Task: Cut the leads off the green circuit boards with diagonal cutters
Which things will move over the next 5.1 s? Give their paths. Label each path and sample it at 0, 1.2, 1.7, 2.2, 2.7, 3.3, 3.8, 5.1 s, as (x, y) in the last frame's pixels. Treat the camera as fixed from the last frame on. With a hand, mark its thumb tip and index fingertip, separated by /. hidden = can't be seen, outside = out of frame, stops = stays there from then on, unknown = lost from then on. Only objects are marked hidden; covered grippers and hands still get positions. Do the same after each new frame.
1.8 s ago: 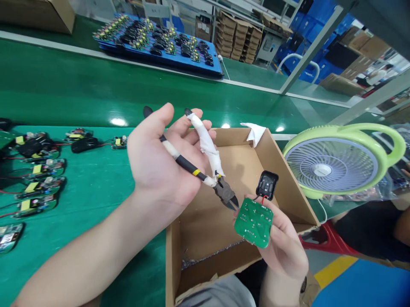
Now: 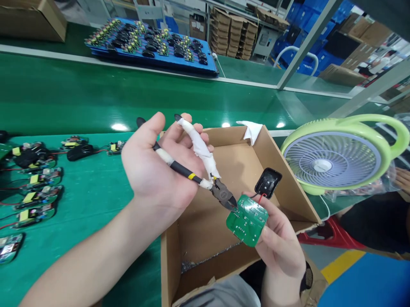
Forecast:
left hand: (163, 113)/(185, 120) (159, 107)/(185, 111) (169, 116)/(180, 125) (164, 111)/(184, 117) (153, 106)/(170, 119) (163, 113)/(180, 117) (169, 116)/(185, 121) (160, 118)/(171, 121)
right hand: (262, 227)/(249, 195) (253, 227)/(246, 194) (255, 228)/(246, 197) (254, 227)/(246, 197) (255, 229)/(246, 198) (260, 217)/(254, 195) (259, 217)/(253, 194) (247, 232)/(263, 201)

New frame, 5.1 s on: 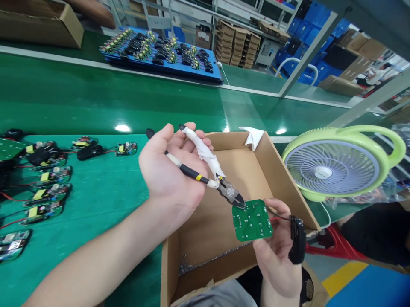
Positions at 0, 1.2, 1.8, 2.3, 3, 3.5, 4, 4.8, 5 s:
diagonal cutters with taped handles: (209, 174) (208, 175) (210, 178) (210, 178) (213, 180) (207, 180) (212, 178) (209, 186) (204, 181)
green circuit board with wired black casing: (252, 220) (249, 226) (250, 231) (250, 232) (250, 236) (244, 240) (249, 237) (249, 250) (247, 243)
left hand: (172, 123)/(183, 127) (170, 123)/(186, 129) (172, 126)/(183, 132) (174, 128)/(187, 133) (187, 130)/(194, 135) (181, 122)/(191, 128) (187, 123)/(200, 125) (189, 128)/(200, 135) (176, 120)/(193, 131)
right hand: (251, 235)/(266, 204) (254, 245)/(268, 213) (249, 247)/(269, 222) (246, 251)/(270, 223) (252, 257)/(270, 225) (246, 261)/(262, 225) (250, 263)/(263, 223) (260, 286)/(261, 226) (254, 270)/(260, 221)

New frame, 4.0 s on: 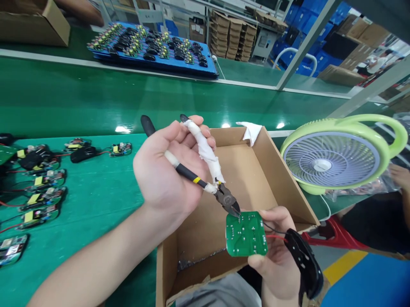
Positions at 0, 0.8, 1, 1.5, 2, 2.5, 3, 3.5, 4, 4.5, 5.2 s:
diagonal cutters with taped handles: (206, 176) (203, 184) (198, 179) (167, 178) (198, 176) (203, 177) (211, 182) (211, 183) (210, 184) (211, 185) (213, 188)
green circuit board with wired black casing: (246, 234) (246, 247) (244, 239) (240, 229) (245, 232) (248, 233) (247, 236) stops
left hand: (176, 119)/(190, 120) (180, 124)/(191, 131) (164, 116)/(182, 127) unknown
right hand: (248, 260)/(261, 219) (258, 283)/(259, 222) (252, 266)/(258, 217) (245, 251)/(256, 212) (251, 256)/(261, 212) (266, 246)/(255, 204) (265, 248)/(254, 207) (261, 250)/(252, 207) (261, 251)/(253, 208) (262, 253)/(254, 210) (260, 250)/(254, 209)

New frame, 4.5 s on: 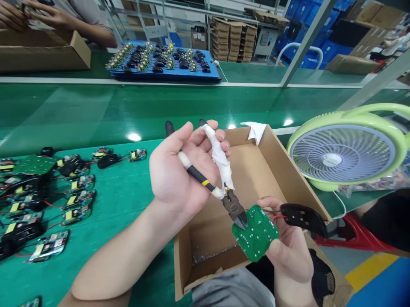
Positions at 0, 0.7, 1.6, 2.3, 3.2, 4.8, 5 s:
diagonal cutters with taped handles: (218, 182) (220, 185) (222, 186) (221, 186) (205, 174) (232, 182) (194, 163)
green circuit board with wired black casing: (255, 233) (255, 231) (257, 230) (255, 230) (213, 212) hidden hidden
left hand: (192, 122)/(211, 125) (189, 123)/(212, 128) (194, 124)/(214, 129) (194, 126)/(208, 133) (209, 115)/(228, 143) (272, 170)/(257, 168) (208, 118)/(218, 133)
right hand: (269, 245)/(260, 205) (267, 241)/(261, 204) (272, 237)/(262, 202) (272, 238)/(256, 203) (286, 189)/(292, 144) (203, 224)/(220, 137) (254, 189)/(264, 127)

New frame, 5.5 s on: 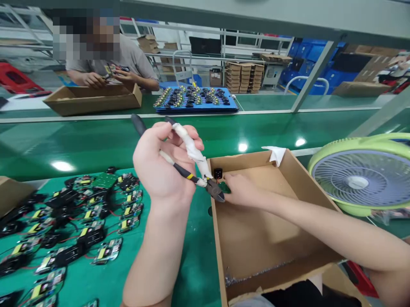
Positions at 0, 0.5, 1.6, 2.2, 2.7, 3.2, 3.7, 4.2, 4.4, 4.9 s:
diagonal cutters with taped handles: (194, 171) (197, 174) (228, 181) (244, 182) (233, 180) (235, 180) (241, 179) (248, 180) (252, 182) (258, 187)
green circuit board with wired black casing: (223, 187) (223, 182) (304, 217) (332, 225) (325, 226) (302, 227) (299, 224) (298, 220) (300, 219) (299, 224)
left hand: (171, 124)/(172, 137) (181, 125)/(179, 136) (185, 137)/(207, 156) (206, 136)/(222, 156) (206, 144)/(212, 156) (207, 137)/(217, 155) (201, 141)/(221, 155) (207, 142)/(238, 148) (215, 144)/(240, 153) (222, 146)/(241, 164)
right hand: (217, 195)/(223, 185) (218, 192)/(220, 185) (319, 203)/(288, 196) (344, 215)/(312, 209) (335, 215)/(307, 211) (325, 230)/(304, 204) (312, 239)/(312, 211) (306, 237)/(318, 217) (304, 236)/(321, 219) (299, 242)/(323, 225)

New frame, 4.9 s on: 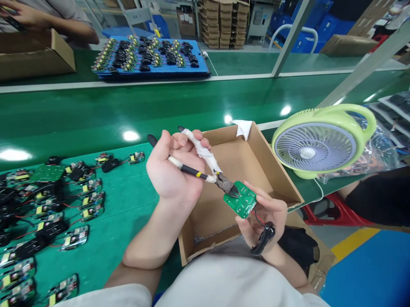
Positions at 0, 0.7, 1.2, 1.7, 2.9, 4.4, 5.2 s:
diagonal cutters with taped handles: (206, 170) (196, 169) (195, 164) (201, 165) (197, 169) (194, 171) (196, 165)
green circuit board with wired black casing: (240, 200) (229, 199) (228, 196) (230, 196) (227, 198) (227, 198) (235, 192)
left hand: (162, 128)/(181, 149) (163, 126)/(168, 154) (156, 121)/(169, 148) (157, 122)/(186, 140) (158, 123)/(171, 153) (152, 117)/(166, 155) (143, 118)/(181, 138)
right hand: (238, 214)/(258, 200) (227, 216)/(244, 201) (227, 213)/(243, 199) (229, 214)/(246, 199) (225, 216)/(242, 201) (224, 218)/(242, 201) (237, 208)/(250, 194)

